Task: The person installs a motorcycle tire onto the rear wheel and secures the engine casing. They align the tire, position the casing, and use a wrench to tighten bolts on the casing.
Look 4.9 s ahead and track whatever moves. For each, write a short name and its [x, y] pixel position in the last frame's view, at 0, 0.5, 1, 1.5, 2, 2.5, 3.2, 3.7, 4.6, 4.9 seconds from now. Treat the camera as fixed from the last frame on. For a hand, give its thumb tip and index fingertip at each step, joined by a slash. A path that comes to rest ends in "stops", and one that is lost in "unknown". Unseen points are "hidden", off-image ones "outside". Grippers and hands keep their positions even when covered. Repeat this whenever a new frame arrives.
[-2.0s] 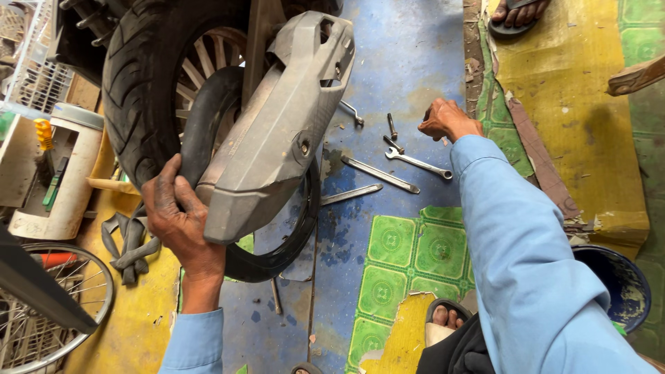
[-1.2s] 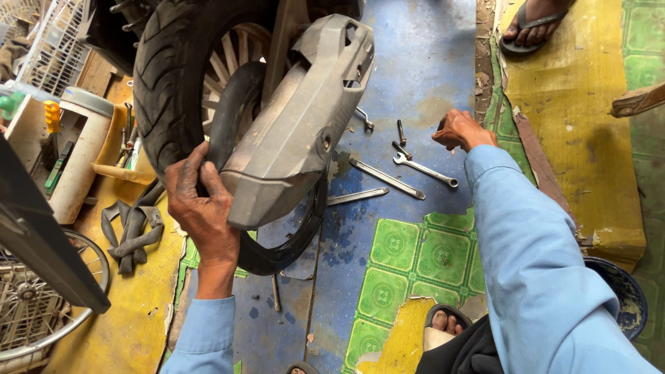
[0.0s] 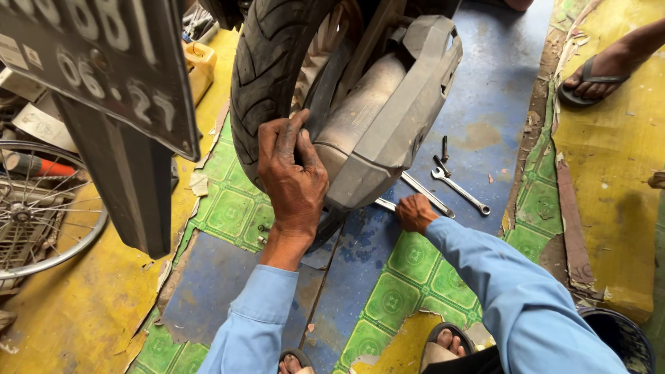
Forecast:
black motorcycle tire on wheel: [272, 88] [273, 85] [278, 85] [285, 67] [280, 63] [282, 54] [279, 52] [282, 52] [276, 63] [278, 65]
steel tire lever: [387, 205] [422, 210] [413, 212] stops
left hand: [302, 133]/[306, 113] [305, 129]/[309, 110] [307, 127]/[311, 110] [306, 121]/[308, 110] [279, 115]/[276, 104] [295, 93]/[239, 42] [288, 102]/[232, 63] [285, 103]/[233, 62] [290, 112]/[232, 61] [290, 115]/[229, 66]
right hand: [403, 216]/[406, 219] [428, 199]/[431, 192] [461, 168]/[469, 161] [474, 77]/[476, 75] [460, 68]/[460, 63] [430, 39]/[428, 30] [420, 43]/[416, 37] [425, 40]/[422, 32] [414, 44]/[409, 38] [402, 45]/[397, 33]

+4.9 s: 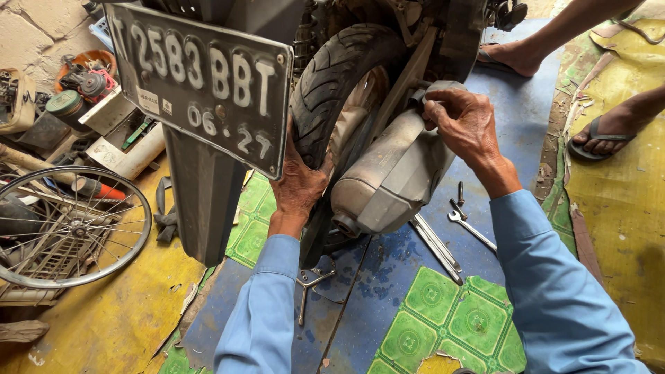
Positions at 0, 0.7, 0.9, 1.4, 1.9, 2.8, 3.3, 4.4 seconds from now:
black motorcycle tire on wheel: [324, 116] [333, 116] [334, 114] [336, 118] [337, 134] [349, 147] [358, 140] [348, 115]
left hand: [329, 157]/[285, 116] [330, 149]/[292, 134] [331, 153]/[302, 131] [329, 142]/[308, 126] [284, 168]/[278, 160] [330, 162]/[321, 165] [331, 153]/[320, 149] [334, 150]/[319, 138]
right hand: [431, 104]/[427, 95] [384, 129]/[384, 117] [384, 128]/[384, 117] [386, 127]/[385, 116] [387, 127]/[386, 115] [349, 113]/[352, 84] [364, 82]/[369, 69] [355, 145]/[360, 136]

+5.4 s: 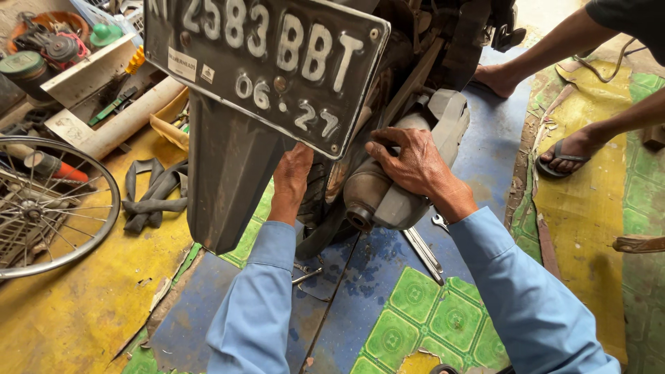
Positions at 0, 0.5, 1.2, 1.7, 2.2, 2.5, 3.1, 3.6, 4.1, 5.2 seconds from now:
black motorcycle tire on wheel: [359, 130] [352, 142] [346, 147] [348, 146] [349, 144] [347, 143] [345, 142] stops
left hand: [309, 143]/[310, 140] [300, 137]/[316, 112] [334, 156]/[322, 152] [341, 149]/[319, 142] [341, 148]/[321, 152] [342, 154]/[324, 159] [320, 159]/[325, 152] [338, 158]/[315, 142] [336, 159]/[311, 135] [327, 156]/[310, 140]
right hand: [370, 146]/[373, 134] [368, 148]/[370, 120] stops

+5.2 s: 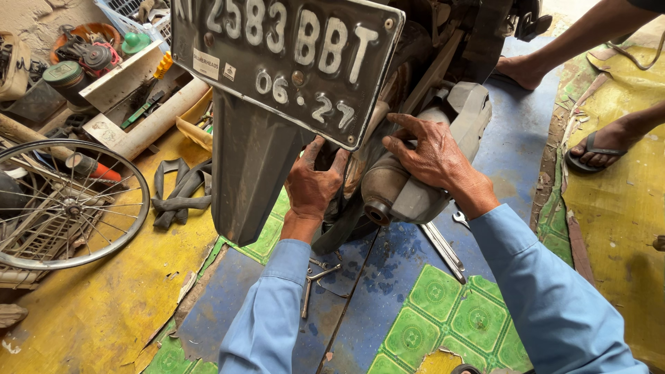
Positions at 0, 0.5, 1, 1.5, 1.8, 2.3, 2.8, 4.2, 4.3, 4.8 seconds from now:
black motorcycle tire on wheel: [364, 133] [365, 134] [364, 136] [366, 133] [365, 131] [363, 127] [356, 116] stops
left hand: [345, 152]/[328, 136] [348, 152]/[335, 130] [350, 156]/[347, 136] [353, 150]/[350, 133] [353, 149]/[351, 132] [357, 146]/[331, 134] [350, 145]/[325, 152] [360, 145]/[316, 129] [361, 143]/[311, 123] [357, 149]/[314, 128]

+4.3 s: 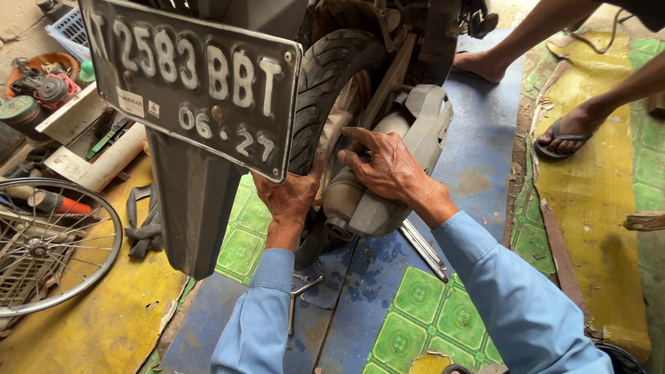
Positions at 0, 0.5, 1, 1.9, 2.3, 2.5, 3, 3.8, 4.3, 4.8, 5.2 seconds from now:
left hand: [326, 154]/[274, 139] [323, 160]/[279, 144] [325, 162]/[281, 149] [322, 158]/[280, 152] [322, 159]/[281, 151] [322, 158]/[278, 149] [322, 160]/[277, 147] [322, 164]/[272, 148] [318, 168]/[265, 153] [319, 180]/[264, 166] [322, 181]/[264, 168]
right hand: [343, 155]/[346, 129] [342, 158]/[345, 130] [342, 157]/[344, 129] [338, 158]/[341, 131] [339, 158]/[341, 130] [339, 158]/[341, 130] [340, 158]/[342, 131] [340, 157]/[342, 130] [340, 156]/[342, 129] [343, 155]/[346, 130] [350, 134]/[344, 100]

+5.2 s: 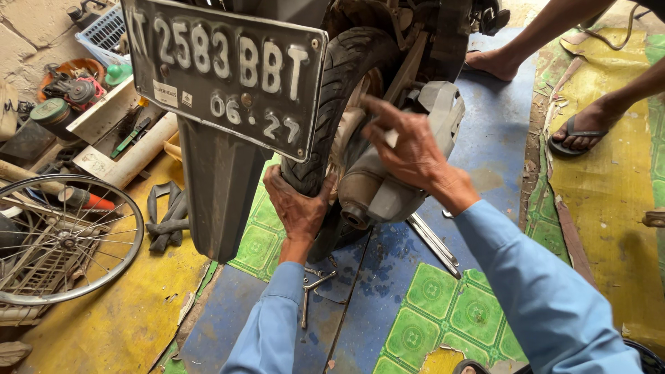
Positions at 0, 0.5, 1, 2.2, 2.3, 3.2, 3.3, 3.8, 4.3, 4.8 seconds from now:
black motorcycle tire on wheel: [335, 119] [334, 115] [332, 120] [332, 125] [333, 125] [345, 129] [349, 130] [350, 133] [343, 129] [338, 125]
left hand: [337, 176]/[282, 163] [335, 167]/[275, 153] [335, 172]/[287, 158] [337, 197]/[276, 184] [335, 202]/[278, 187] [315, 137]/[316, 140] [317, 146]/[318, 153] [311, 152]/[313, 163] [340, 137]/[326, 136] [328, 179]/[286, 165]
right hand: [365, 127]/[360, 96] [449, 128]/[454, 115] [436, 142]/[434, 138] [362, 139]/[365, 130] [356, 146]/[358, 136] [355, 157]/[358, 143] stops

